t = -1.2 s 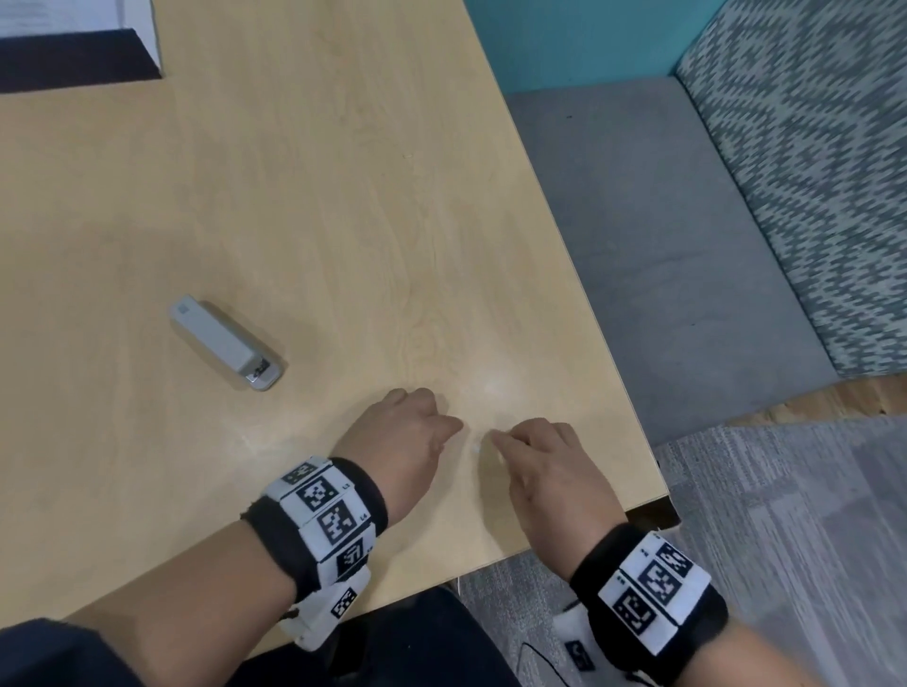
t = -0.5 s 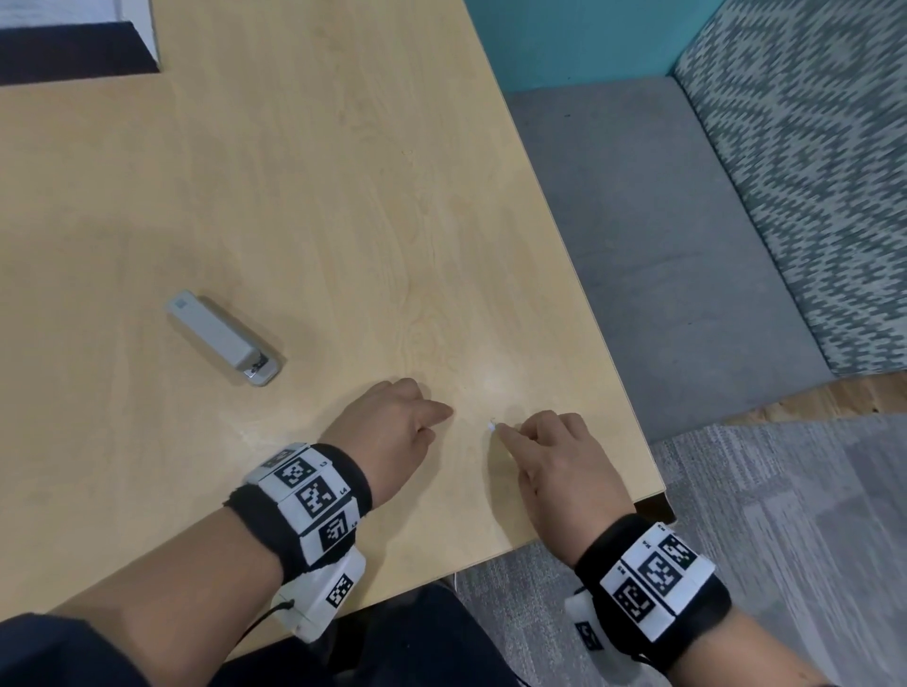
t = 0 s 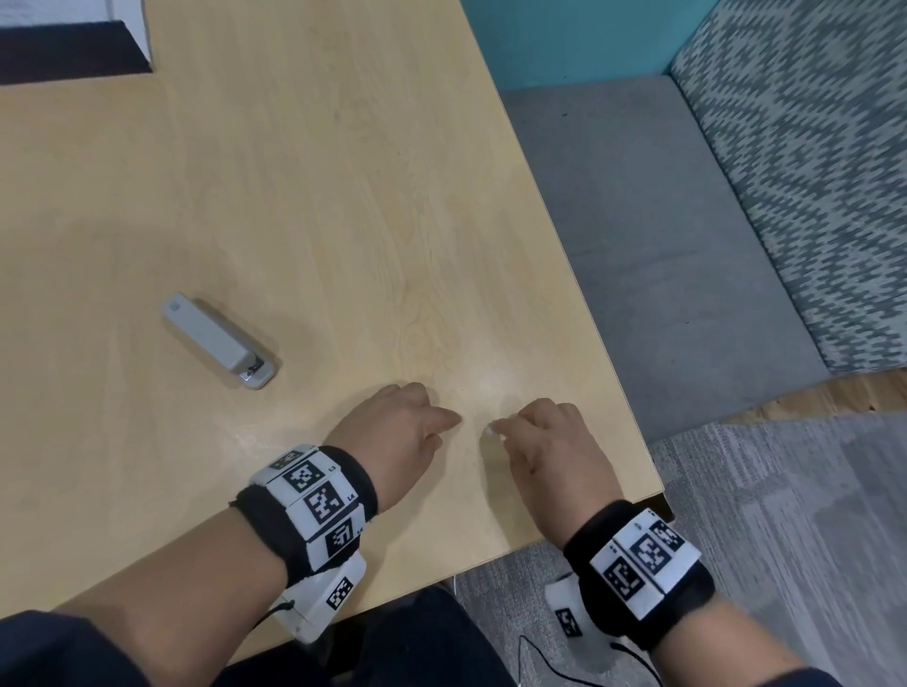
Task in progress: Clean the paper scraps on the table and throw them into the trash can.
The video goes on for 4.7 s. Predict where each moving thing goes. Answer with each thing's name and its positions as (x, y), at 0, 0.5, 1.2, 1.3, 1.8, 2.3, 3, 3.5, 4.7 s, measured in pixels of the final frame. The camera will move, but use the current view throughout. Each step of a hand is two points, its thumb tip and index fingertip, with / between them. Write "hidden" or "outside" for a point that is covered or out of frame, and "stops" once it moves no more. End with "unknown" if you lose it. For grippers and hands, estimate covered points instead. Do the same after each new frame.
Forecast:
small white paper scrap: (490, 425) (491, 428) (493, 432) (493, 431) (493, 429) (493, 428) (515, 419) hidden hidden
left hand: (438, 431)/(465, 413) (439, 430)/(465, 410) (440, 429)/(466, 409) (440, 428)/(466, 409) (440, 426)/(467, 409) (442, 447)/(486, 416) (480, 437)/(512, 403) (565, 520)/(536, 443) unknown
right hand: (516, 450)/(497, 433) (494, 419)/(491, 428) (493, 428)/(500, 432) (492, 421)/(499, 430) (495, 426)/(497, 426) (529, 439)/(517, 431) (687, 428)/(670, 423) (714, 443)/(639, 433) (672, 495)/(651, 502)

